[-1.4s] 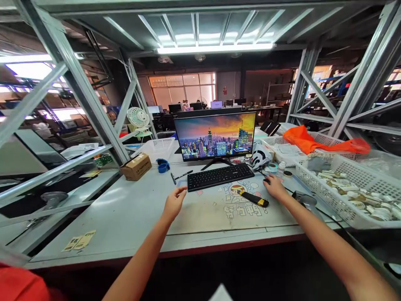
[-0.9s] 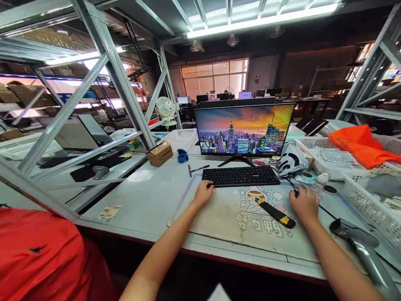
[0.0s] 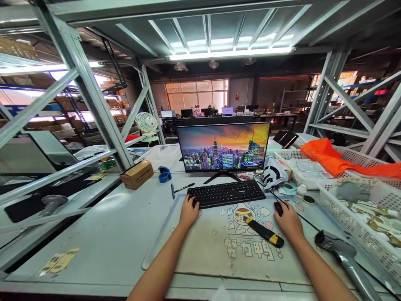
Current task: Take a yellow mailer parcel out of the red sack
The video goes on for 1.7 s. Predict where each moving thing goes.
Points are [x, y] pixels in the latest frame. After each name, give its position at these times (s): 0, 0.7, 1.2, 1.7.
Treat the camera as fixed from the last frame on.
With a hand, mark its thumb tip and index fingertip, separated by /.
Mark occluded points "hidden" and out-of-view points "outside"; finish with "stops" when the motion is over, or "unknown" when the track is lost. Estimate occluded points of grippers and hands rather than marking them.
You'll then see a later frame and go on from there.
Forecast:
left hand: [196, 202]/[194, 197] [193, 194]/[192, 189] stops

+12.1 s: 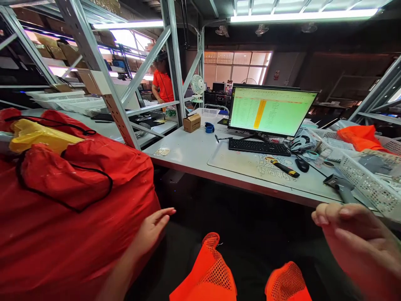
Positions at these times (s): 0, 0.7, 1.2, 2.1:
left hand: [167, 213]/[170, 210] [238, 255]/[246, 241] [235, 259]/[246, 240] [231, 254]/[242, 241]
right hand: [335, 220]/[340, 214] [251, 261]/[242, 249] stops

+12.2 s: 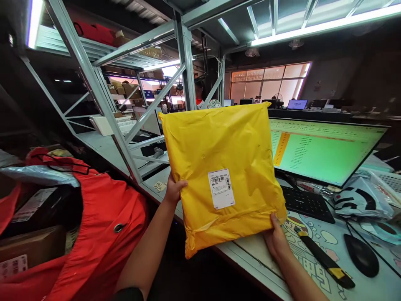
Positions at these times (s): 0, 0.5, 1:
left hand: [187, 180]/[180, 167] [175, 176]/[172, 162] [173, 176]/[170, 161]
right hand: [271, 213]/[267, 213] [263, 219]/[263, 213] [258, 221]/[260, 212]

